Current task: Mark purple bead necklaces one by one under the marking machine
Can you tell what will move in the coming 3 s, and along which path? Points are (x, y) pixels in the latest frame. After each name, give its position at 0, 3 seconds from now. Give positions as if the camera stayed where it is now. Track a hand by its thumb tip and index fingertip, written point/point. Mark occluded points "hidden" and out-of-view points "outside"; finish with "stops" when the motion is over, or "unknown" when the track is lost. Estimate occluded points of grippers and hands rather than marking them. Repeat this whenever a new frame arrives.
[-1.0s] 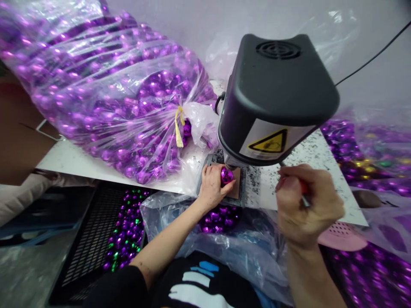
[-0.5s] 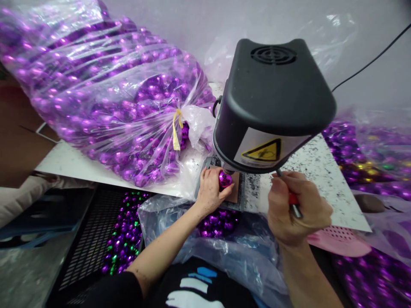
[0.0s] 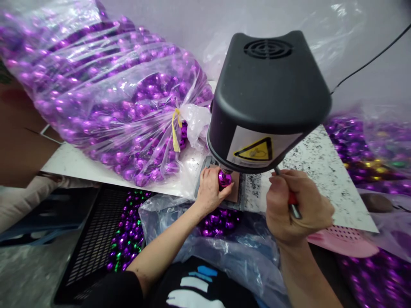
machine lever with red knob: (292, 198) (326, 124)
left hand: (231, 182)/(224, 170) (161, 159)/(160, 153)
right hand: (267, 183)/(272, 185) (310, 97)/(315, 133)

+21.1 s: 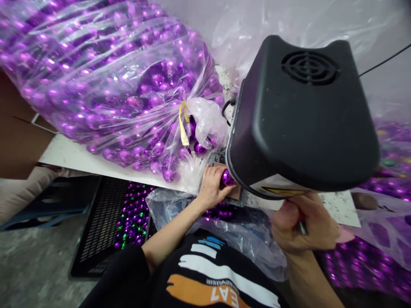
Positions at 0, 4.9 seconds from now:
machine lever with red knob: (301, 218) (347, 150)
left hand: (236, 186)/(230, 171) (210, 170)/(217, 174)

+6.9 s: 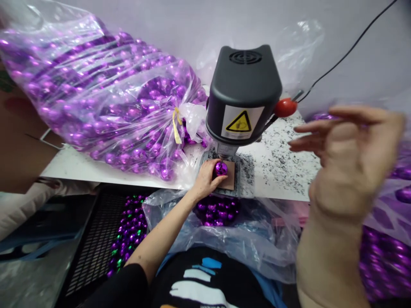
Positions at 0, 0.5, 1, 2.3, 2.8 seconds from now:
machine lever with red knob: (285, 108) (294, 113) (281, 159) (262, 177) hidden
left hand: (227, 176)/(222, 161) (227, 177)/(222, 162) (227, 177)/(222, 163) (228, 176)/(222, 162) (220, 203)/(214, 175)
right hand: (337, 128)/(330, 113) (275, 95)/(274, 115) (265, 157)/(262, 155) (254, 169)/(254, 162) unknown

